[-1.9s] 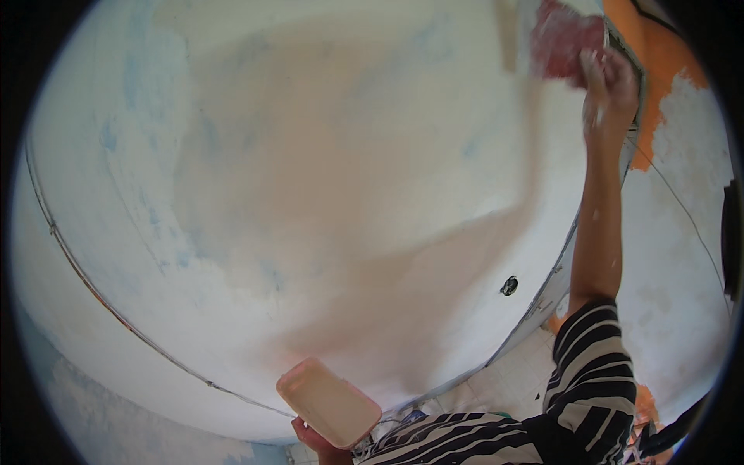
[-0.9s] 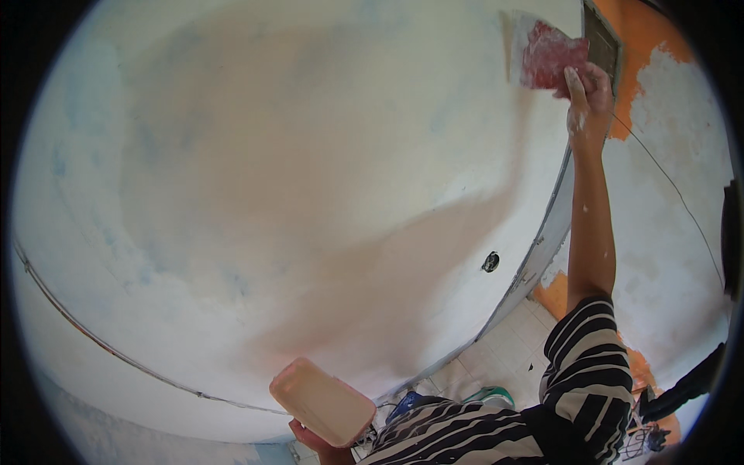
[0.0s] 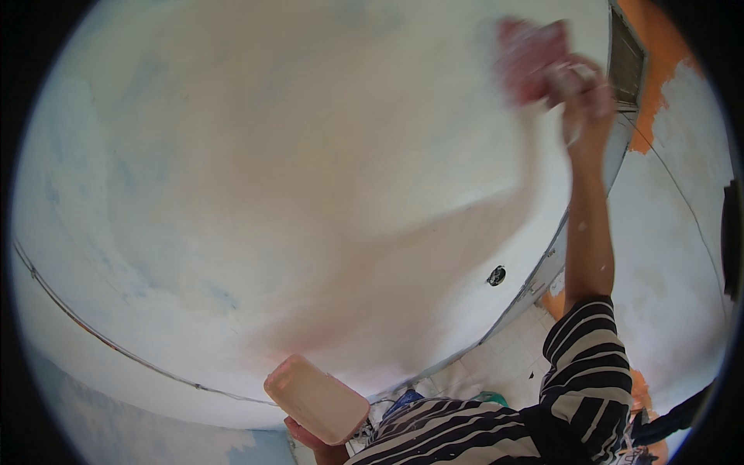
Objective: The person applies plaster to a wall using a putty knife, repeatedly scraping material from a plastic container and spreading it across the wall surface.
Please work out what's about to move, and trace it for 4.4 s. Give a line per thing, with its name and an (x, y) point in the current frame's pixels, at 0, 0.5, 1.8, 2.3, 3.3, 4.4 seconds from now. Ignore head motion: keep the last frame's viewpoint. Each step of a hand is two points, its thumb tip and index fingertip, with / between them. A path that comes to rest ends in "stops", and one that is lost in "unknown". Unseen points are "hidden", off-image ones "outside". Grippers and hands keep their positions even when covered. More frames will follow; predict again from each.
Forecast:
red plastic putty scraper: (529, 62) (414, 121) (604, 37) (595, 26) (376, 397) (322, 415)
pink plastic plaster container: (316, 400) (313, 398) (326, 381) (328, 384) (330, 400) (317, 413)
left hand: (287, 408)/(306, 378) (286, 408)/(310, 377) (299, 409)/(321, 371) (304, 419)/(322, 377) (297, 426)/(310, 400) (294, 416)/(291, 408)
right hand: (555, 80)/(558, 66) (473, 135)/(473, 118) (617, 47)/(622, 44) (606, 36)/(608, 31) (409, 376)/(407, 365) (334, 396)/(325, 398)

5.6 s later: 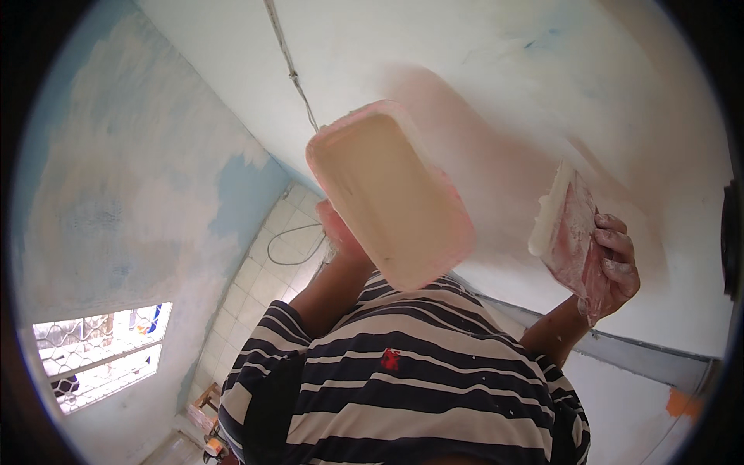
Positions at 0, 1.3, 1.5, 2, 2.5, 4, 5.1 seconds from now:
pink plastic plaster container: (389, 194) (370, 202) (377, 198) (387, 203) (382, 214) (375, 225) (363, 241)
left hand: (347, 184)/(383, 164) (376, 181)/(420, 169) (375, 183)/(419, 171) (378, 183)/(422, 171) (373, 191)/(418, 175) (323, 230)/(368, 200) (308, 240)/(360, 212)

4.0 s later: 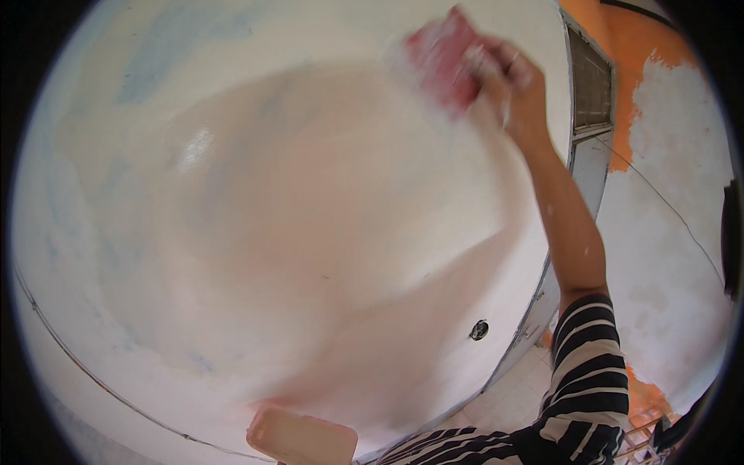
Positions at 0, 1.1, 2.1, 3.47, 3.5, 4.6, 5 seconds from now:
red plastic putty scraper: (442, 64) (521, 34) (517, 132) (323, 435) (322, 436) (327, 381) (445, 180)
pink plastic plaster container: (301, 437) (303, 447) (296, 462) (330, 431) (330, 432) (327, 457) (331, 443)
left hand: (282, 456)/(289, 431) (280, 464)/(291, 438) outside/(283, 445) (291, 434)/(299, 423) (291, 434)/(300, 422) (288, 459)/(309, 432) (304, 451)/(315, 431)
right hand: (483, 56)/(481, 43) (555, 39)/(548, 28) (548, 128)/(552, 114) (338, 417)/(329, 412) (337, 416)/(328, 413) (370, 360)/(362, 358) (480, 174)/(482, 159)

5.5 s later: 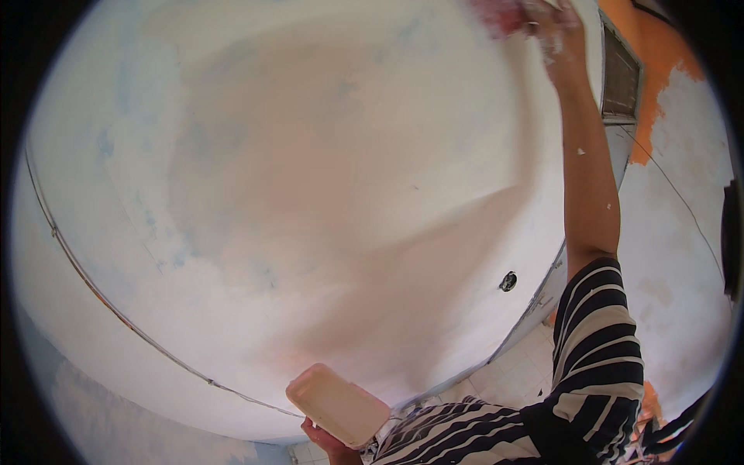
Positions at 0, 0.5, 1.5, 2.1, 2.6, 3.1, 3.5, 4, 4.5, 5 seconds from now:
red plastic putty scraper: (498, 15) (543, 7) (532, 7) (506, 59) (525, 36) outside outside outside (469, 79) (466, 51)
pink plastic plaster container: (337, 406) (332, 406) (326, 408) (322, 407) (320, 406) (323, 407) (321, 403) (320, 398) (323, 385) (327, 366)
left hand: (307, 414)/(320, 394) (302, 414)/(317, 392) (294, 417)/(315, 393) stops
right hand: (500, 2)/(499, 3) (563, 1)/(564, 3) (545, 14)/(549, 13) (538, 60)/(542, 50) (556, 51)/(557, 46) (566, 12)/(569, 10) outside (520, 5)/(522, 2) (510, 80)/(508, 67) (516, 41)/(511, 28)

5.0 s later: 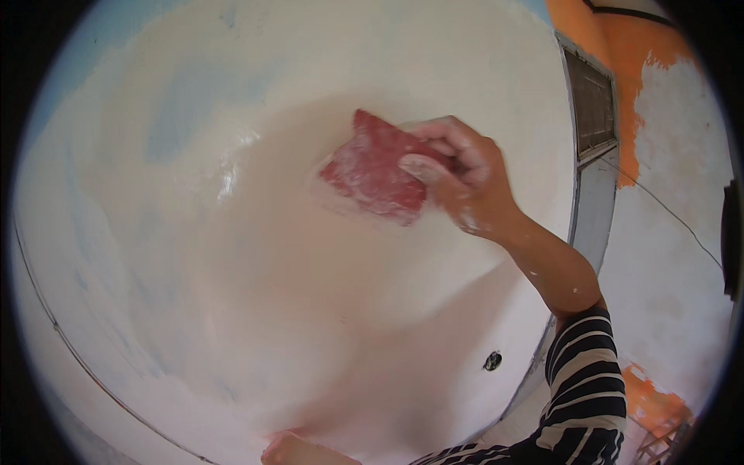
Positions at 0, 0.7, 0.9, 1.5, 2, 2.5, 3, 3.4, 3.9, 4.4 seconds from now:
red plastic putty scraper: (374, 167) (373, 104) (506, 18) outside (345, 327) (389, 337) (398, 358) (484, 214) (435, 324) (401, 363)
pink plastic plaster container: (307, 453) outside outside outside outside outside outside stops
left hand: outside/(301, 452) outside/(301, 459) outside outside outside outside outside outside outside outside
right hand: (432, 135)/(426, 117) (419, 96)/(418, 80) (524, 24)/(527, 19) (498, 5)/outside (377, 327)/(365, 307) (453, 299)/(455, 280) (428, 362)/(428, 346) (503, 242)/(507, 231) (445, 339)/(442, 323) (410, 361)/(405, 344)

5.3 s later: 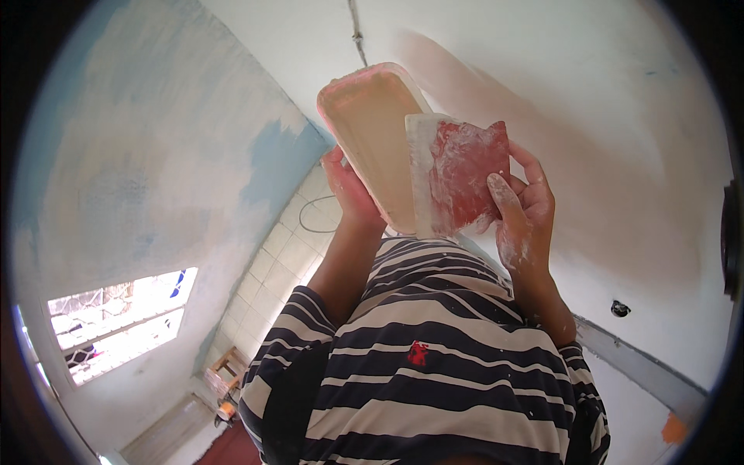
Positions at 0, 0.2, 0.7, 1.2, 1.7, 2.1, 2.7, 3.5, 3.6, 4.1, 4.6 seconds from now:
red plastic putty scraper: (458, 174) (459, 177) (447, 190) (453, 152) (434, 174) (430, 196) (571, 236) (703, 285) (706, 294) (721, 277) hidden
pink plastic plaster container: (379, 145) (371, 140) (344, 117) (347, 129) (380, 154) (393, 155) (393, 185) (366, 194) (366, 194) (369, 183) (368, 176)
left hand: (338, 149)/(371, 125) (334, 150)/(365, 122) (293, 134)/(321, 104) (295, 140)/(321, 117) (334, 138)/(367, 136) (353, 138)/(387, 137) (354, 170)/(398, 153) (323, 183)/(374, 160) (321, 183)/(373, 159) (329, 168)/(373, 153) (330, 162)/(372, 147)
right hand: (499, 176)/(505, 144) (497, 174)/(496, 144) (481, 171)/(471, 148) (506, 137)/(505, 127) (480, 187)/(474, 184) (471, 212)/(473, 202) (615, 257)/(623, 248) (707, 324)/(717, 319) unknown

